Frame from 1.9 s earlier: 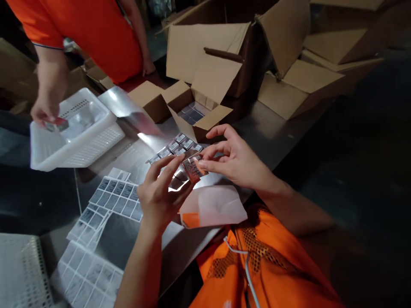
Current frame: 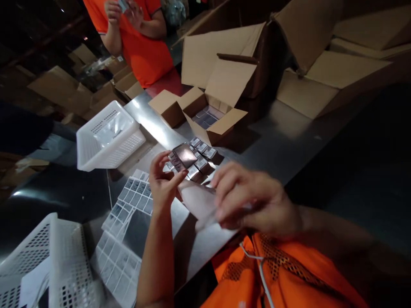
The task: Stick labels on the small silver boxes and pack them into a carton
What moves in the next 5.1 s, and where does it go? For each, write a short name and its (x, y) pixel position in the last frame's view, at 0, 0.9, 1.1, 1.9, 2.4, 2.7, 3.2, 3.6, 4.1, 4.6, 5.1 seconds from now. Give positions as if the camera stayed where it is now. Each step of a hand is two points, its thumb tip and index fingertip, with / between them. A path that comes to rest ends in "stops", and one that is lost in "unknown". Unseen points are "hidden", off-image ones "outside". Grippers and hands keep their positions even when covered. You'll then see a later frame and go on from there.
small silver box: (182, 157) (197, 169) (197, 169) (197, 169) (197, 170) (196, 170) (198, 166) (197, 166) (189, 167) (188, 166) (206, 100)
white label backing sheet: (200, 202) (211, 215) (205, 215) (212, 214) (211, 216) (206, 215) (207, 216) (208, 220) (187, 230) (201, 217) (172, 205)
printed silver label: (207, 222) (200, 170) (200, 170) (201, 170) (201, 171) (199, 170) (199, 166) (197, 167) hidden hidden hidden
left hand: (187, 169)/(169, 155) (199, 179)/(184, 158) (199, 180)/(184, 158) (199, 179)/(183, 159) (199, 181)/(183, 159) (197, 181)/(182, 159) (198, 180)/(184, 156) (196, 179)/(191, 151) (190, 180)/(187, 153) (182, 171)/(177, 158) (146, 173)/(142, 165)
right hand: (217, 228)/(216, 222) (203, 163)/(213, 138) (203, 163)/(213, 138) (202, 162)/(214, 139) (202, 164)/(215, 140) (200, 163)/(216, 139) (195, 163)/(213, 135) (196, 162)/(190, 140) (184, 171)/(176, 151) (189, 165)/(184, 151) (214, 102)/(202, 97)

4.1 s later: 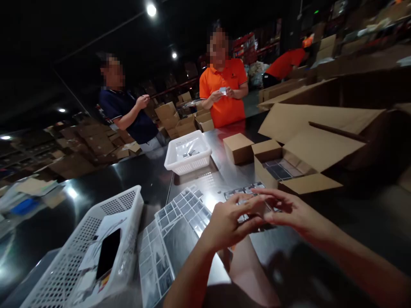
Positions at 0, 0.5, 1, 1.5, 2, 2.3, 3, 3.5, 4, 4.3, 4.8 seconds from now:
small silver box: (258, 210) (254, 209) (283, 157) (260, 162) (255, 155) (259, 158) stops
small silver box: hidden hidden (258, 189) (258, 189) (258, 189) (258, 189) (258, 189) (264, 190) (238, 226) (238, 230) (245, 236)
white label backing sheet: (249, 269) (265, 267) (237, 235) (229, 221) (230, 219) (230, 218) (256, 268) (248, 287) outside outside (277, 302)
printed silver label: hidden hidden hidden hidden hidden hidden (239, 242) (254, 254) (272, 269) (254, 217) (246, 231)
left hand: (264, 223)/(266, 198) (255, 211)/(251, 196) (224, 195)/(221, 188) (214, 193)/(210, 186) unknown
right hand: (260, 212)/(250, 190) (269, 209)/(263, 194) (296, 162)/(283, 154) (269, 161)/(258, 155) (263, 157)/(259, 150) (223, 220)/(221, 197) (247, 240)/(244, 242) (278, 214)/(272, 197) (248, 262)/(250, 242) (260, 219)/(263, 215) (251, 229)/(254, 211)

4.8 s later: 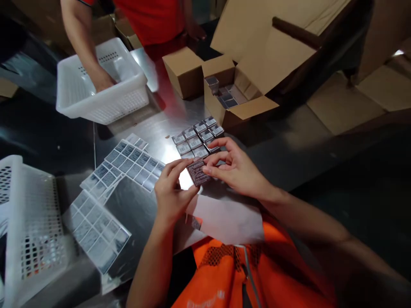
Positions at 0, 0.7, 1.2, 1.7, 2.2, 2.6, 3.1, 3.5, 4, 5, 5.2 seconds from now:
small silver box: (198, 172) (199, 171) (190, 153) (169, 149) (154, 149) (153, 147) (163, 150) (186, 150) (201, 159) (224, 169) (247, 67)
white label backing sheet: (225, 219) (236, 223) (236, 198) (205, 182) (184, 181) (208, 193) (204, 179) (210, 216) (216, 220) (224, 226) (226, 219)
printed silver label: (199, 172) (199, 171) (192, 152) (168, 145) (150, 147) (150, 145) hidden hidden hidden hidden hidden
printed silver label: hidden hidden hidden hidden (180, 191) (179, 187) (193, 175) (214, 158) (204, 160) hidden hidden
left hand: (192, 180)/(192, 161) (193, 178)/(193, 159) (189, 161)/(186, 141) (173, 152)/(156, 143) (162, 151)/(140, 145) (160, 150)/(141, 145) (171, 153)/(153, 146) (196, 160)/(177, 142) (207, 168)/(190, 147) (216, 186)/(201, 155) (213, 181)/(199, 153)
right hand: (204, 170)/(208, 148) (200, 166)/(207, 149) (192, 151)/(193, 131) (195, 185)/(186, 173) (181, 182)/(174, 164) (190, 181)/(178, 172) (197, 192)/(194, 193) (220, 156)/(219, 147) (208, 155)/(214, 127) (241, 165)/(222, 138) (254, 81)/(242, 67)

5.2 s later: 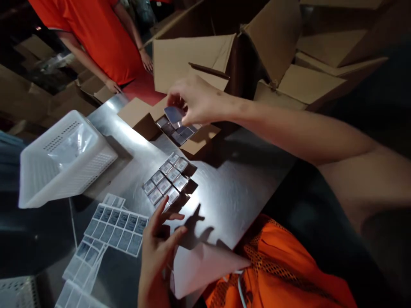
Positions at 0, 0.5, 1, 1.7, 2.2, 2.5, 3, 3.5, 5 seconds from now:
small silver box: (182, 164) (182, 164) (182, 164) (182, 164) (182, 164) (182, 164) (178, 162) (184, 165) (160, 208)
white label backing sheet: (205, 267) (196, 264) (177, 259) (169, 227) (161, 241) (175, 231) (163, 272) (171, 281) (163, 282)
left hand: (184, 226)/(167, 198) (182, 219)/(170, 197) (116, 221)/(114, 214) (149, 217)/(160, 203) (130, 218)/(140, 204) (133, 218)/(130, 211) (119, 219)/(132, 209) (134, 215)/(142, 210) (168, 219)/(150, 199)
right hand: (184, 124)/(170, 117) (177, 125)/(167, 116) (146, 242)/(133, 213) (162, 214)/(158, 210) (139, 266)/(129, 266) (164, 182)/(145, 171) (178, 160)/(163, 153) (191, 166)/(164, 155) (165, 228)/(149, 188)

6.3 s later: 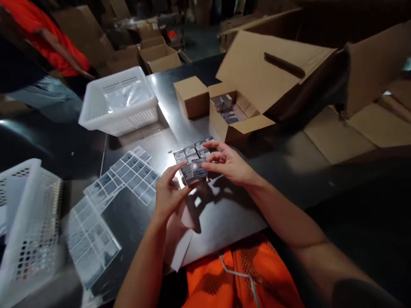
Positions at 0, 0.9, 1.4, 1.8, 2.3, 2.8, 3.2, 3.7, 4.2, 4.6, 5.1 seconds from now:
small silver box: (194, 172) (196, 178) (179, 167) (155, 162) (167, 164) (168, 168) (166, 166) (166, 166) (168, 166) (172, 167) (184, 172)
white label backing sheet: (179, 235) (179, 234) (181, 231) (177, 220) (193, 233) (193, 230) (195, 230) (189, 233) (192, 233) (194, 233) (188, 248)
printed silver label: (196, 171) (197, 177) (180, 165) (156, 159) (168, 161) (169, 164) (167, 162) (167, 162) (168, 163) (174, 164) hidden
printed silver label: hidden hidden hidden (172, 195) (186, 196) (187, 198) (186, 198) (185, 197) (184, 194) (186, 197) (204, 167)
left hand: (195, 181)/(186, 163) (196, 184)/(192, 166) (185, 174)/(172, 159) (166, 167)/(146, 158) (176, 169)/(158, 160) (177, 169)/(160, 161) (172, 166)/(157, 160) (176, 169)/(159, 160) (177, 169)/(159, 159) (181, 170)/(165, 159) (191, 182)/(177, 165)
right hand: (201, 166)/(201, 147) (197, 176)/(206, 151) (196, 171)/(211, 149) (181, 196)/(181, 181) (179, 196)/(181, 183) (182, 196)/(180, 191) (183, 197)/(174, 196) (181, 196)/(180, 188) (182, 197)/(184, 194) (186, 194)/(186, 196) (210, 164)/(212, 155)

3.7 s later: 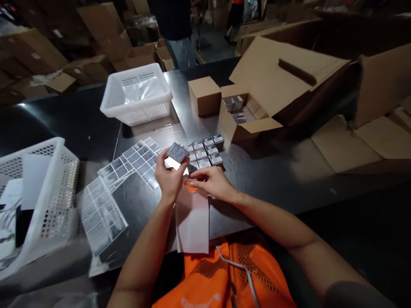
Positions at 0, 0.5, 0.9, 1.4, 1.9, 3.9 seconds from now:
small silver box: (177, 155) (178, 155) (182, 157) (193, 163) (204, 168) (250, 93)
white label backing sheet: (193, 217) (195, 217) (197, 217) (191, 228) (194, 229) (197, 205)
printed silver label: (191, 186) (191, 182) (193, 185) (214, 157) (205, 168) hidden
left hand: (186, 159)/(171, 149) (187, 159)/(171, 148) (190, 160)/(176, 149) (199, 172)/(187, 156) (206, 177)/(198, 159) (205, 173)/(199, 158)
right hand: (188, 184)/(188, 177) (189, 185)/(191, 182) (192, 182)/(193, 184) (220, 154)/(221, 148) (210, 164)/(218, 149) (252, 102)/(249, 93)

